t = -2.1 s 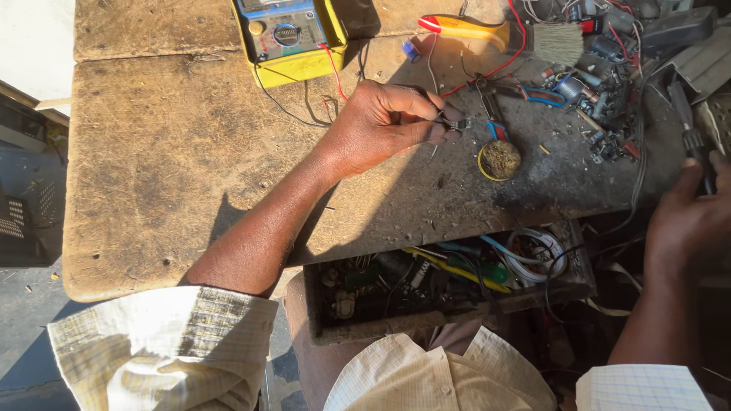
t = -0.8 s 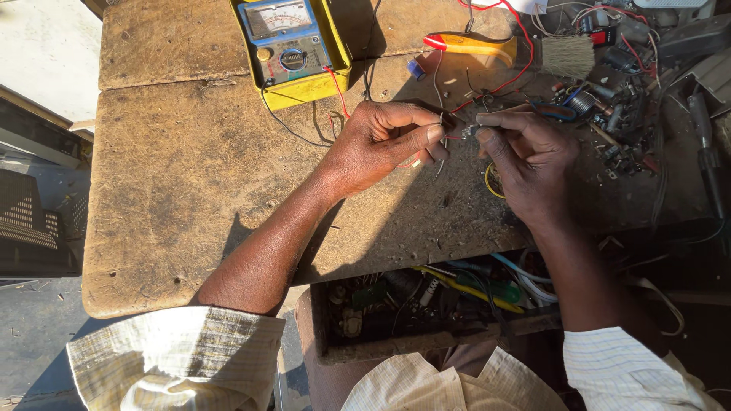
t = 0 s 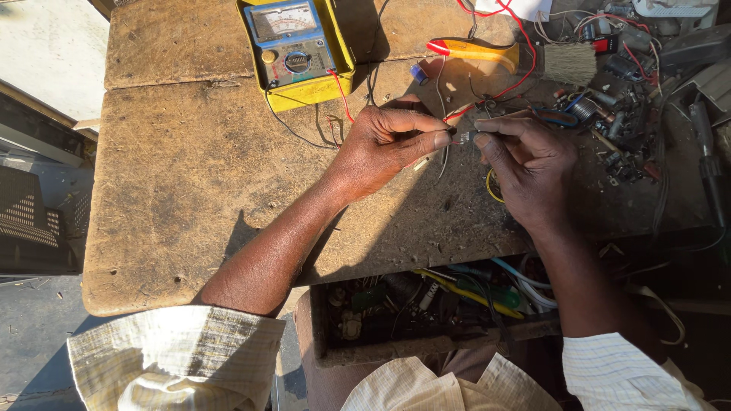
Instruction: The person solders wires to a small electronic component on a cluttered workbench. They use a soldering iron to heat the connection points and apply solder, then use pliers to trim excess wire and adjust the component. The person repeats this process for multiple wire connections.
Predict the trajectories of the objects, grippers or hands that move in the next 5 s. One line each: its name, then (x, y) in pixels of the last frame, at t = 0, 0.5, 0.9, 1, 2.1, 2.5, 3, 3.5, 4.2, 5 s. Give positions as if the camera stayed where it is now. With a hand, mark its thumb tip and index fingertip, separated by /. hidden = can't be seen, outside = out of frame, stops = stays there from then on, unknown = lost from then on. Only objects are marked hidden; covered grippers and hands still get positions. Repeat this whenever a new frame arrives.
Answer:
soldering iron with black handle: (709, 163) (709, 163) (709, 163) (709, 163) (709, 163) (709, 163) (709, 163) (709, 163) (714, 198) (580, 219)
small three-legged component with thin wire leads: (466, 137) (464, 138) (455, 141) (452, 142) (447, 148) (446, 150) (451, 156) (493, 161) (491, 167) (496, 154)
left hand: (440, 146)/(447, 136) (440, 152)/(443, 146) (433, 155)/(433, 149) (427, 155)/(431, 149) (424, 161)/(424, 160) (422, 159)/(423, 160) (424, 166)/(422, 168) (469, 169)/(475, 168) (466, 171)/(468, 177) (467, 158)/(472, 163)
right hand: (480, 140)/(481, 126) (478, 141)/(479, 127) (470, 143)/(471, 130) (468, 144)/(468, 132) (460, 150)/(460, 134) (460, 152)/(460, 136) (485, 145)/(490, 123) outside (727, 227)/(729, 229) (603, 235)/(621, 227)

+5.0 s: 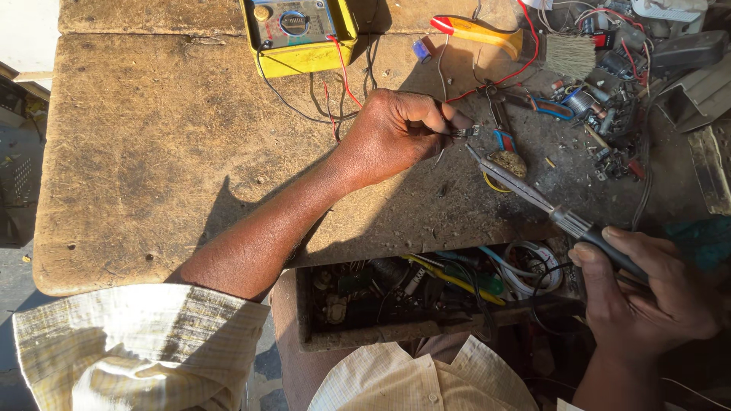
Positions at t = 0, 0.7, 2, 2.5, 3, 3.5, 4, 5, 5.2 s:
soldering iron with black handle: (568, 221) (555, 208) (555, 209) (556, 210) (636, 209) outside outside (695, 164) (695, 164)
small three-legged component with thin wire leads: (471, 131) (466, 129) (470, 129) (472, 129) (474, 128) (489, 132) (536, 140) (534, 137) (523, 133)
left hand: (435, 134)/(440, 142) (440, 134)/(439, 142) (445, 135)/(436, 142) (442, 134)/(441, 142) (443, 133)/(443, 140) (458, 137)/(460, 140) (500, 147)/(505, 146) (495, 142)/(503, 146) (491, 139)/(492, 141)
right hand: (595, 244)/(617, 235) (573, 230)/(594, 222) (569, 236)/(595, 227) (572, 238)/(598, 229) (659, 233)/(680, 222) outside outside (529, 159)/(555, 121) (516, 144)/(535, 116)

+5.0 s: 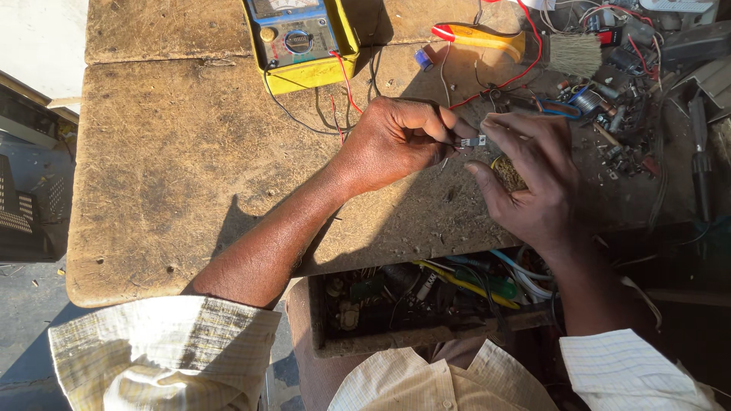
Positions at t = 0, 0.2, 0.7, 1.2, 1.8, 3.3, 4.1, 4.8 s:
small three-legged component with thin wire leads: (475, 142) (466, 138) (474, 149) (530, 175) (592, 228) (522, 154) (495, 130) (499, 126)
long thin grey wire: (444, 83) (444, 83) (444, 83) (444, 83) (444, 83) (496, 98) (465, 72) (468, 72)
left hand: (438, 148)/(444, 152) (437, 145)/(435, 147) (442, 156)/(446, 159) (434, 179)/(471, 153) (412, 294)/(425, 275) (475, 130)/(484, 120) (468, 123)/(469, 124) (467, 126)/(471, 122)
right hand: (472, 165)/(487, 126) (462, 150)/(472, 121) (480, 153)/(485, 140) (535, 181)/(546, 172) (599, 230)/(617, 228) (528, 159)/(537, 147) (501, 136)/(509, 125) (504, 133)/(511, 122)

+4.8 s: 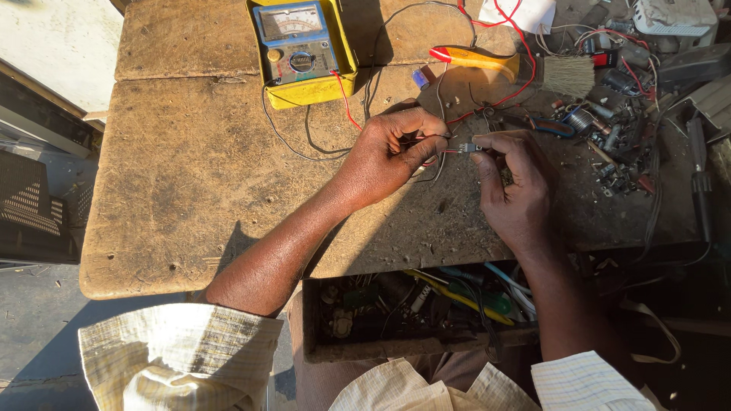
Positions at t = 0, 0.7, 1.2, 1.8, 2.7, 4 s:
left hand: (439, 147)/(443, 143) (445, 157)/(448, 152) (446, 147)/(457, 141) (446, 149)/(456, 145) (455, 157)/(463, 151) (447, 154)/(457, 148)

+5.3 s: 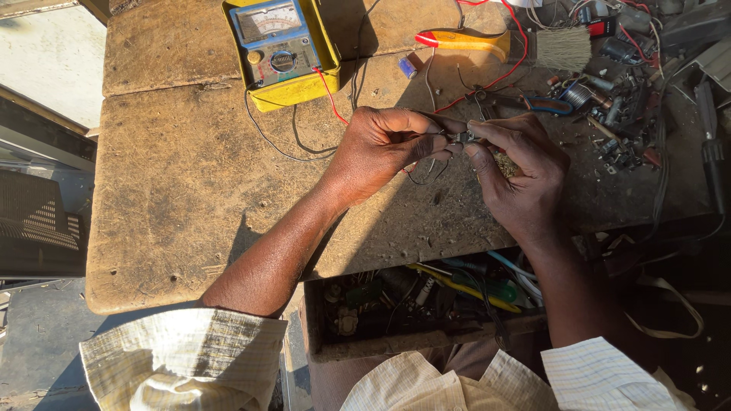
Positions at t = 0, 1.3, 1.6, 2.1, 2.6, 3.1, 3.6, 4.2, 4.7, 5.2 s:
soldering iron with black handle: (712, 150) (712, 150) (712, 150) (725, 162) outside (582, 239) (559, 227) (549, 227) (543, 232) (556, 232)
small three-legged component with thin wire leads: (467, 137) (457, 157) (460, 161) (457, 158) (458, 153) (457, 149) (455, 150) stops
long thin grey wire: (429, 87) (437, 108) (437, 115) (413, 110) (415, 99) stops
left hand: (436, 140)/(444, 139) (426, 160)/(433, 162) (431, 164)/(437, 165) (436, 163)/(429, 170) (437, 161)/(440, 158) (433, 158)/(440, 156) (431, 158)/(441, 154) (432, 158)/(440, 159) stops
right hand: (469, 148)/(474, 126) (579, 159)/(644, 133) outside (726, 217)/outside outside (601, 267)/(631, 256) (572, 253)/(601, 246) (559, 254)/(582, 241) (553, 256)/(573, 250) (569, 259)/(594, 253)

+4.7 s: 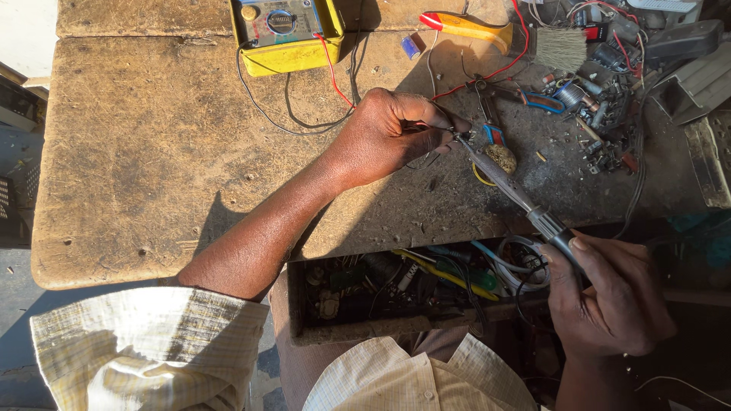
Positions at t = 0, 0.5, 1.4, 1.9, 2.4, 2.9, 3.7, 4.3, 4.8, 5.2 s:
soldering iron with black handle: (544, 221) (557, 222) outside (695, 158) (679, 161) stops
left hand: (441, 140)/(445, 145) (440, 140)/(449, 143) (440, 146)/(447, 141) (437, 140)/(453, 135) (442, 143)/(454, 138) (435, 138)/(447, 132) (437, 133)/(449, 124) (433, 129)/(449, 122) (432, 135)/(443, 124) (436, 142)/(435, 142)
right hand: (552, 244)/(575, 239) (567, 248)/(594, 243) outside (693, 193)/(715, 184) (539, 180)/(571, 145) (456, 153)/(472, 125) (464, 150)/(472, 135) stops

